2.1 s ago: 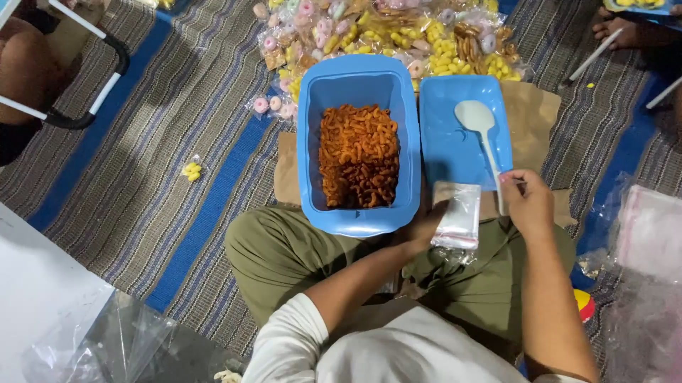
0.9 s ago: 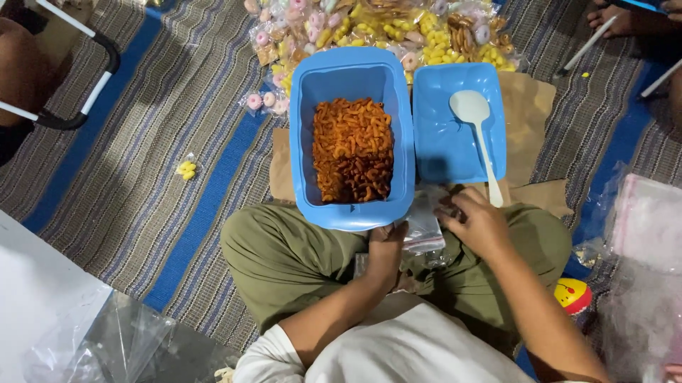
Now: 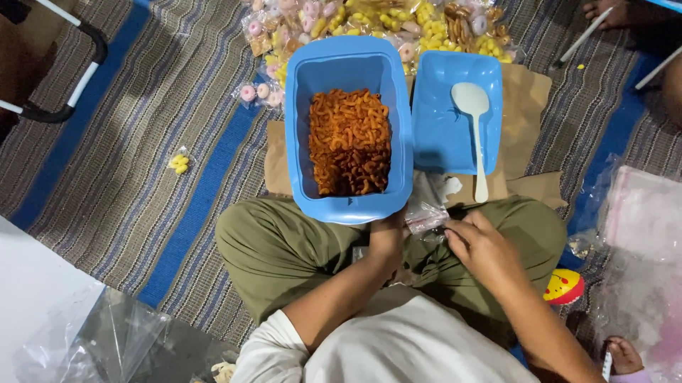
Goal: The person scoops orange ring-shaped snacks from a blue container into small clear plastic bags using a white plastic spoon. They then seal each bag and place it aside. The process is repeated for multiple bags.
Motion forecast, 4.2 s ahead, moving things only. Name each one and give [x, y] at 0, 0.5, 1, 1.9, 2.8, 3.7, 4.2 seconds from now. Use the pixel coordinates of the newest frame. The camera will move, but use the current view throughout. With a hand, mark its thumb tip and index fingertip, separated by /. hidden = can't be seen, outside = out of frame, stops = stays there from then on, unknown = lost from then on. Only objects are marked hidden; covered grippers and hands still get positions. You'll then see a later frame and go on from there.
stack of small clear plastic bags: [424, 207] [426, 206] [429, 206] [439, 230] [434, 220] [457, 212] [491, 203]
left hand: [410, 198]/[402, 194] [408, 184]/[398, 185] [410, 198]/[413, 202] [408, 218]/[408, 211] [397, 215]/[401, 220] [375, 216]/[365, 198] [375, 208]/[366, 196]
right hand: [447, 232]/[445, 223] [445, 235]/[435, 229] [444, 229]/[437, 227] [472, 243]/[464, 245] [462, 230]/[467, 227] [482, 220]/[484, 219] [518, 212]/[513, 194]

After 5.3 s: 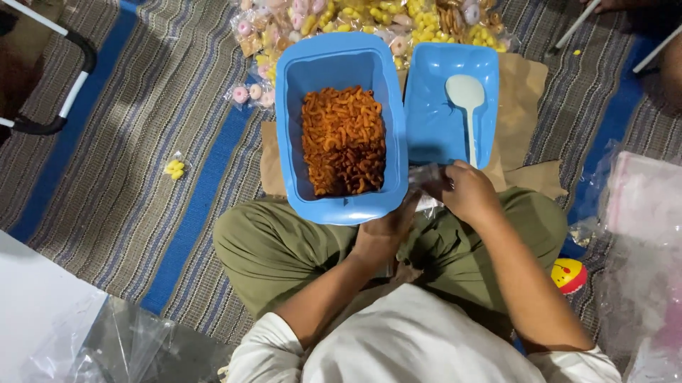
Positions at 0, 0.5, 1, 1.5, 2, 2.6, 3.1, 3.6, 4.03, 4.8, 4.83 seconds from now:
white plastic spoon: [470, 119] [470, 119] [470, 119] [470, 119] [470, 119] [470, 119] [470, 119] [470, 119] [470, 119] [450, 101] [457, 95]
shallow blue plastic lid: [451, 105] [449, 102] [444, 107] [444, 105] [432, 108] stops
single small clear plastic bag: hidden hidden hidden hidden hidden [464, 204] [442, 208] [426, 206] [421, 206] [299, 171] [298, 171]
left hand: [406, 203]/[420, 190] [399, 204]/[426, 192] [403, 212]/[447, 202] [406, 203]/[436, 185] [413, 202]/[433, 187] [438, 253]/[442, 227] [426, 221]/[427, 206] [414, 211]/[413, 199] [412, 212]/[407, 202] [278, 179]/[271, 173] [277, 181]/[269, 174]
right hand: [436, 188]/[444, 185] [459, 172]/[446, 157] [456, 173]/[446, 164] [449, 166]/[447, 157] [447, 171]/[447, 173] [472, 179]/[457, 172] [461, 191]/[450, 170] [440, 204]/[443, 200] [431, 206]/[433, 201] [473, 130]/[478, 121] [479, 126]/[483, 117]

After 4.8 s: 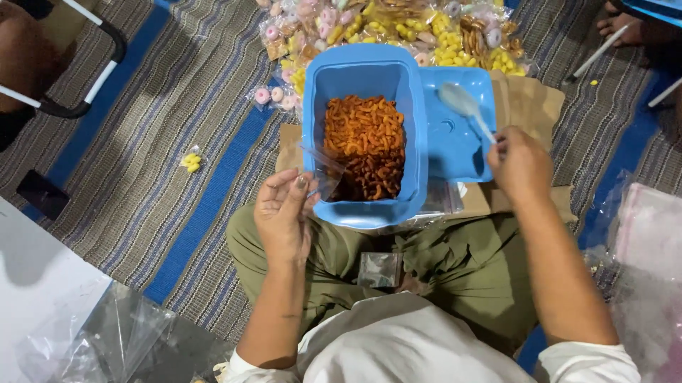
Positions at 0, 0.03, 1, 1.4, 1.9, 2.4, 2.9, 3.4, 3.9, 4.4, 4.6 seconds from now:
white plastic spoon: [476, 117] [485, 112] [402, 122] [394, 144] [380, 124] [401, 127] [402, 155] [411, 150] [400, 176] [438, 157] [454, 146]
single small clear plastic bag: [322, 172] [320, 172] [322, 176] [321, 177] [322, 177] [323, 177] [323, 174] [325, 174] [326, 175] [327, 176] [335, 156]
left hand: [301, 179]/[294, 172] [300, 180]/[292, 173] [303, 180]/[299, 174] [303, 174]/[298, 172] [304, 176]/[298, 172] [303, 182]/[298, 175] [304, 180]/[299, 174] [305, 181]/[301, 172] [307, 176]/[302, 170] [309, 176]/[308, 169] [314, 164]/[315, 152]
right hand: [491, 149]/[496, 140] [498, 145]/[502, 136] [445, 137]/[436, 131] [462, 157]/[436, 155] [437, 135]/[419, 138] [449, 149]/[444, 137] [459, 203]/[434, 175] [464, 173]/[447, 166] [458, 164]/[436, 172] [509, 154]/[484, 158] [532, 146]/[507, 150]

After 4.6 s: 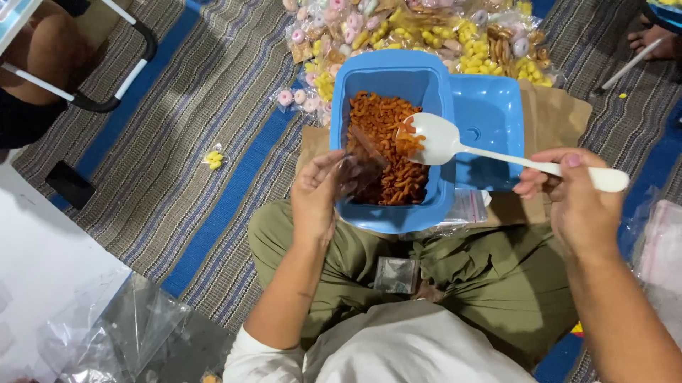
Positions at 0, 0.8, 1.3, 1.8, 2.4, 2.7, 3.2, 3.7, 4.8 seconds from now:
white plastic spoon: [485, 153] [492, 148] [493, 154] [494, 143] [490, 139] [481, 153] [464, 156] [458, 165] [438, 161]
single small clear plastic bag: [360, 160] [376, 153] [377, 157] [384, 159] [385, 152] [383, 150] [383, 142] [375, 145] [338, 136]
left hand: [339, 166]/[341, 155] [365, 163]/[369, 156] [375, 155]/[383, 144] [379, 149]/[385, 148] [376, 144]/[386, 136] [379, 147]/[381, 131] [374, 138]/[385, 119] [371, 141]/[382, 123] [329, 146]/[333, 123]
right hand: [563, 156]/[536, 160] [576, 144]/[545, 151] [577, 147]/[548, 158] [571, 136]/[542, 144] [558, 147]/[531, 146] [543, 170]/[517, 166] [518, 226]/[500, 198] [516, 226]/[500, 200] [469, 180]/[453, 176]

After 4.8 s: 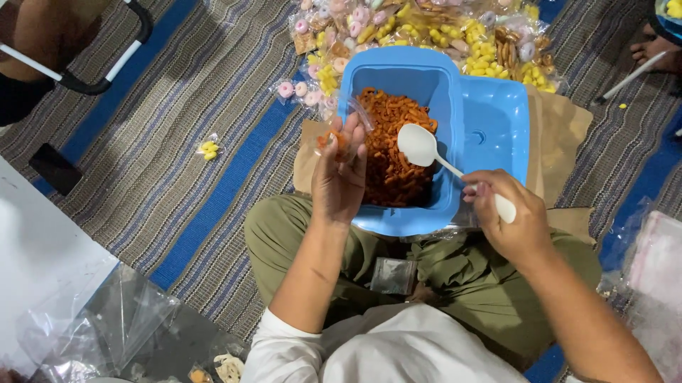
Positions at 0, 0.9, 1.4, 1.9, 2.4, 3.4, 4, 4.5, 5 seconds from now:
white plastic spoon: [447, 165] [456, 170] [454, 172] [483, 165] [528, 126] [466, 158] [488, 155] [506, 154] [455, 165]
single small clear plastic bag: [343, 133] [351, 130] [351, 131] [362, 126] [380, 128] [372, 135] [364, 127] [364, 133] [345, 132]
left hand: [334, 143]/[338, 120] [327, 140]/[337, 120] [335, 142]/[338, 120] [352, 144]/[350, 122] [352, 138]/[369, 119] [355, 138]/[369, 120] [364, 147]/[360, 119] [358, 141]/[360, 121] [326, 137]/[336, 115]
right hand: [477, 186]/[461, 181] [505, 170]/[482, 175] [511, 162]/[487, 171] [554, 169]/[531, 170] [631, 135]/[595, 140] [533, 192]/[505, 184] [563, 207]/[535, 191] [589, 212]/[553, 196] [501, 190]/[485, 181]

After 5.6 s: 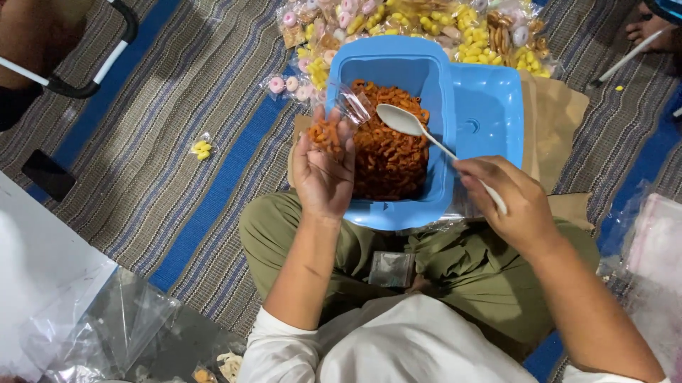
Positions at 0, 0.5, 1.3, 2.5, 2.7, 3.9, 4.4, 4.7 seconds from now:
white plastic spoon: [437, 144] [424, 129] [442, 172] [411, 171] stops
single small clear plastic bag: [337, 122] [335, 123] [341, 124] [441, 173] [440, 174] [446, 169] [449, 177] [447, 184]
left hand: [302, 136]/[321, 110] [303, 138]/[319, 110] [315, 137]/[325, 110] [421, 186]/[416, 154] [422, 184]/[413, 150] [434, 192]/[433, 159] [434, 187]/[434, 161] [421, 183]/[431, 174]
right hand: [465, 176]/[455, 165] [446, 172]/[436, 155] [486, 228]/[467, 207] [444, 181]/[444, 171] [442, 186]/[441, 172] [459, 184]/[458, 184] [452, 191]/[452, 185] [469, 185]/[471, 175]

